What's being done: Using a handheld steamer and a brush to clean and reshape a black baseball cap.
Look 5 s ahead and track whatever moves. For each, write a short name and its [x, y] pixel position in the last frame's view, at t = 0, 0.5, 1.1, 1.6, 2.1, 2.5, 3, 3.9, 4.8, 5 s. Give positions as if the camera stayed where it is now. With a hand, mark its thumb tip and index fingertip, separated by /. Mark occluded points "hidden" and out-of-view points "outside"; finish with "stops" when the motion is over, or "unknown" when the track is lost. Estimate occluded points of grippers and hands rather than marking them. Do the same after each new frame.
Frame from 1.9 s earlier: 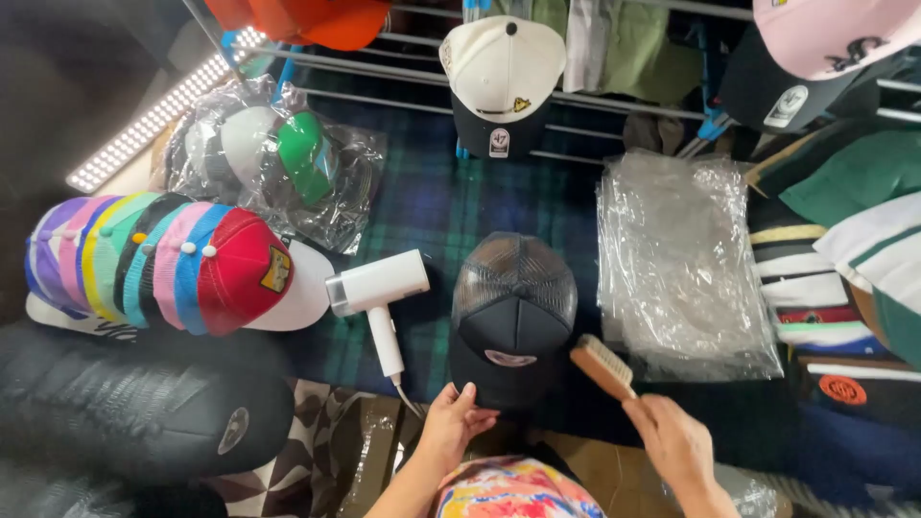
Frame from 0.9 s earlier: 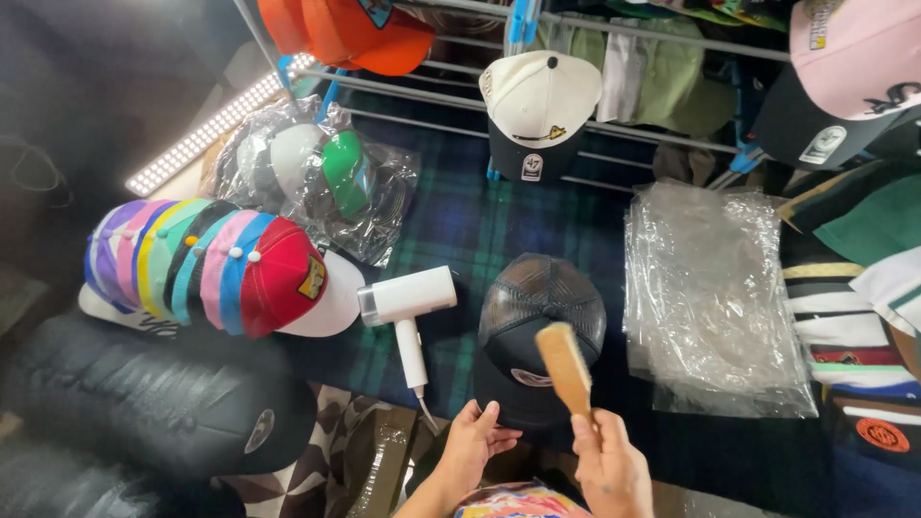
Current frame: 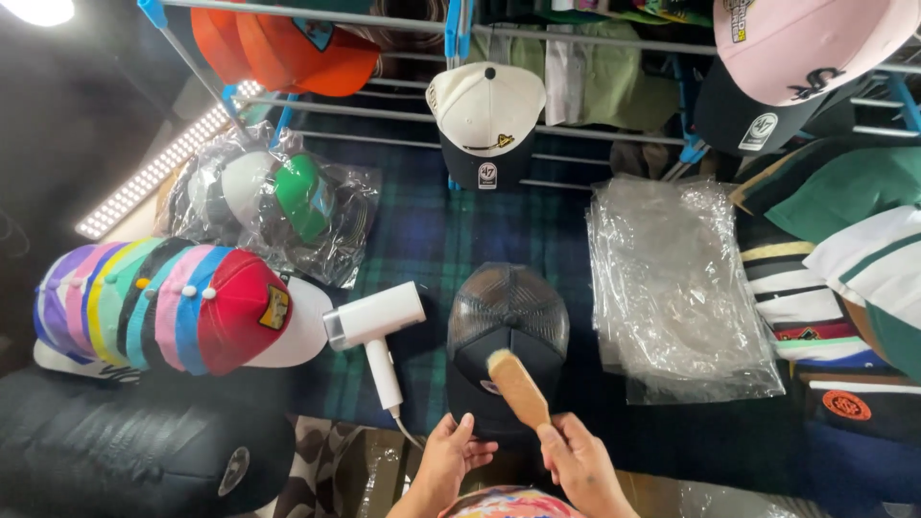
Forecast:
wooden bristle brush: [521, 391] [516, 411] [594, 373] [580, 402] [577, 375] [567, 356] [456, 413] [600, 338] [582, 359] [539, 336]
left hand: [469, 413]/[458, 429] [469, 413]/[460, 426] [469, 412]/[462, 426] [470, 410]/[467, 417] [469, 410]/[460, 424] [470, 410]/[462, 426] [472, 425]/[472, 425] [468, 413]/[457, 429] [530, 387]/[533, 361] [531, 387]/[534, 359]
right hand: [554, 420]/[556, 442] [549, 432]/[559, 429] [594, 413]/[581, 427] [597, 436]/[594, 446] [586, 409]/[567, 431] [582, 397]/[583, 411] [486, 446]/[507, 452] [607, 401]/[606, 363] [590, 389]/[586, 395] [565, 385]/[571, 360]

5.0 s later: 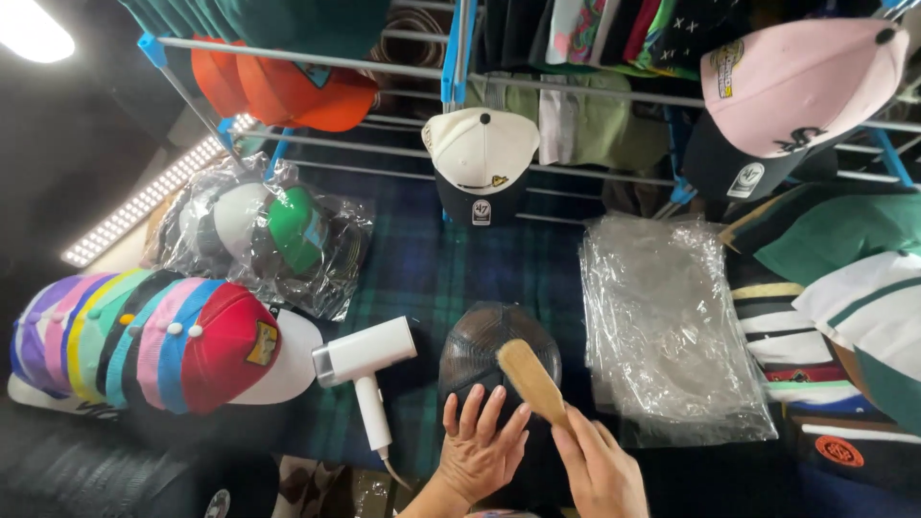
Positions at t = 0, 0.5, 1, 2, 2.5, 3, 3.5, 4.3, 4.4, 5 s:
wooden bristle brush: [532, 381] [531, 319] [521, 333] [559, 368] [579, 383] [589, 383] [518, 369] [497, 282] [534, 339] [528, 335]
left hand: [525, 434]/[528, 407] [523, 431]/[526, 404] [523, 434]/[526, 408] [524, 435]/[526, 408] [526, 434]/[528, 406] [534, 437]/[526, 404] [495, 378]/[492, 359] [479, 281]/[468, 294] [506, 339]/[507, 326] [506, 335]/[488, 346]
right hand: [559, 435]/[565, 407] [559, 353]/[565, 343] [555, 362]/[557, 341] [580, 418]/[578, 391] [594, 438]/[598, 412] [592, 439]/[598, 430] [485, 432]/[482, 416] [484, 422]/[484, 417] stops

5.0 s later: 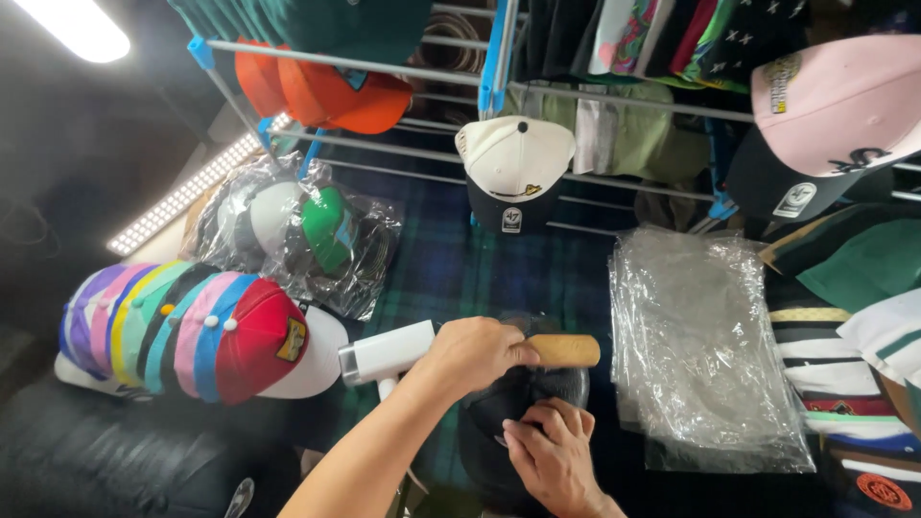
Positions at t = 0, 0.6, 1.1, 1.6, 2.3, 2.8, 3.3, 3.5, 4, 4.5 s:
wooden bristle brush: [558, 351] [489, 331] [467, 358] [450, 408] [456, 357] [472, 362] [495, 334] [454, 340] [487, 307] [503, 297]
left hand: [536, 350]/[516, 358] [464, 346]/[449, 367] [447, 390]/[454, 404] [443, 432]/[447, 463] [446, 392]/[439, 411] [452, 397]/[456, 406] [464, 356]/[460, 346] [430, 370]/[428, 369] [464, 322]/[447, 334] [473, 302]/[470, 309]

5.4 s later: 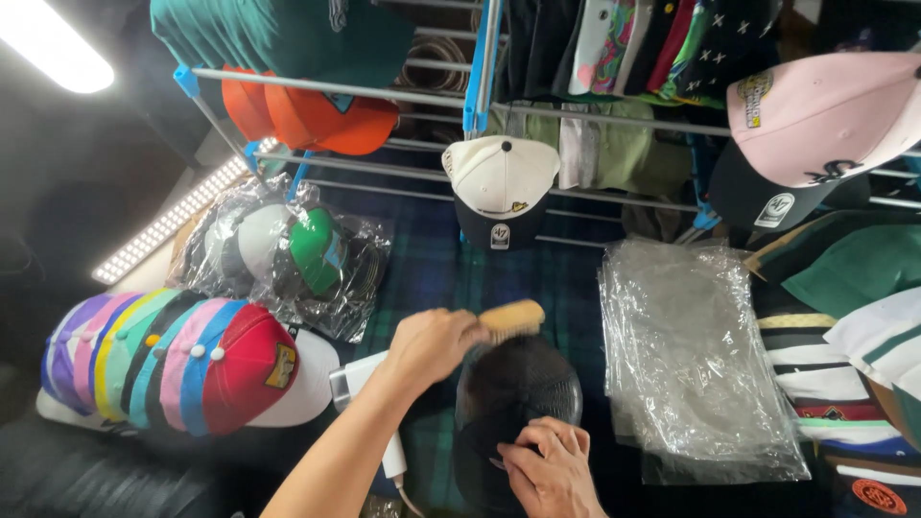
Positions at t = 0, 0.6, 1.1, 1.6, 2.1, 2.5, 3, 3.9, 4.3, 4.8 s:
wooden bristle brush: [508, 321] [557, 371] [531, 349] [531, 338] [536, 377] [477, 339] [443, 414] [457, 390] [452, 385] [438, 396]
left hand: [485, 330]/[471, 334] [527, 365]/[515, 367] [505, 361]/[493, 362] [505, 347]/[482, 359] [505, 387]/[479, 393] [454, 366]/[435, 388] [435, 460]/[442, 481] [448, 435]/[449, 451] [471, 430]/[467, 444] [464, 437]/[477, 437]
right hand: [505, 461]/[500, 450] [506, 459]/[499, 449] [504, 458]/[501, 449] [504, 456]/[498, 449] [508, 456]/[500, 446] [506, 455]/[500, 446] [500, 454]/[495, 449] [503, 456]/[497, 447] [471, 499]/[479, 437] [486, 457]/[474, 414]

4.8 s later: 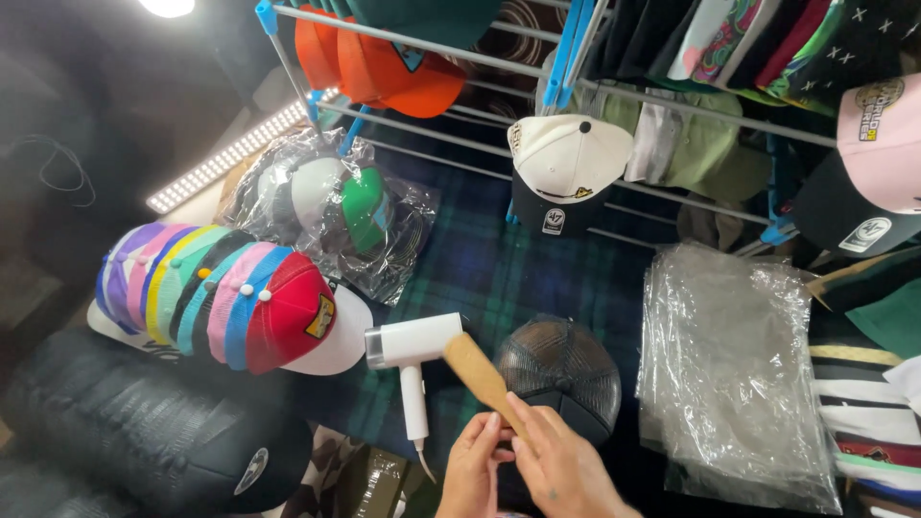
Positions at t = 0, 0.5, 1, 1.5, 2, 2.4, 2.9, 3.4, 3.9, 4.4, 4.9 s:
wooden bristle brush: [478, 373] [557, 310] [561, 331] [554, 365] [614, 399] [610, 442] [575, 468] [559, 484] [628, 476] [631, 411] [626, 423]
left hand: [494, 417]/[506, 419] [505, 451]/[476, 412] [506, 451]/[478, 407] [504, 452]/[475, 410] [508, 454]/[477, 411] [505, 452]/[477, 409] [496, 448]/[486, 414] [457, 425]/[481, 437] [485, 441]/[482, 451] [478, 442]/[469, 423] [568, 454]/[568, 425]
right hand: [521, 440]/[512, 396] [595, 311]/[591, 328] [611, 362]/[601, 351] [600, 416]/[583, 382] [633, 463]/[630, 430] [619, 489]/[611, 478] outside/[609, 499] outside/[593, 510] outside/[659, 513] [647, 479]/[650, 463] [631, 489]/[622, 465]

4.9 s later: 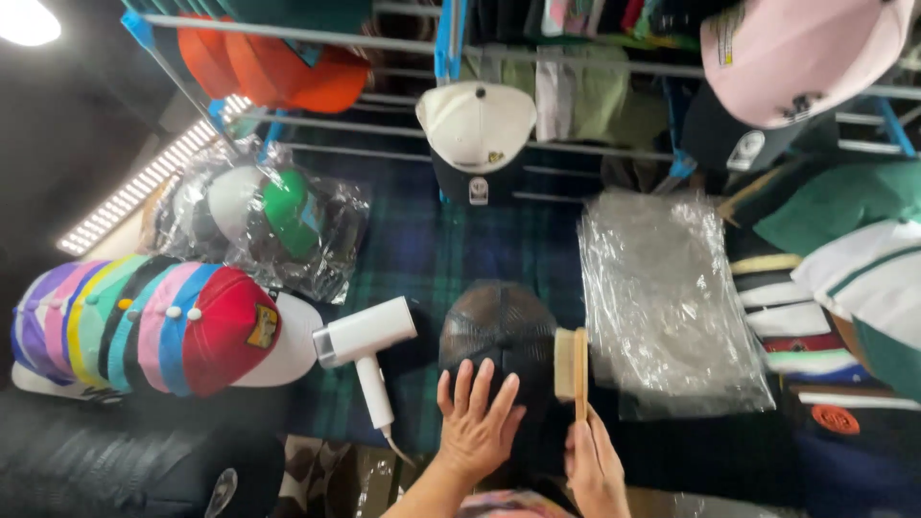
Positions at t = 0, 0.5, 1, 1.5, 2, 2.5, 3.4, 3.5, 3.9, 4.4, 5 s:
wooden bristle brush: [573, 368] [567, 376] [574, 335] [581, 362] [581, 362] [521, 312] [547, 287] [553, 302] [552, 316] [572, 374] [546, 349]
right hand: [584, 427]/[575, 408] [574, 402]/[559, 412] [586, 375]/[577, 389] [593, 402]/[587, 404] [596, 402]/[592, 398] [553, 353]/[557, 326] [576, 309]/[572, 318] [576, 314]/[572, 329] [576, 354]/[570, 377] [579, 403]/[567, 422] [572, 398]/[577, 383]

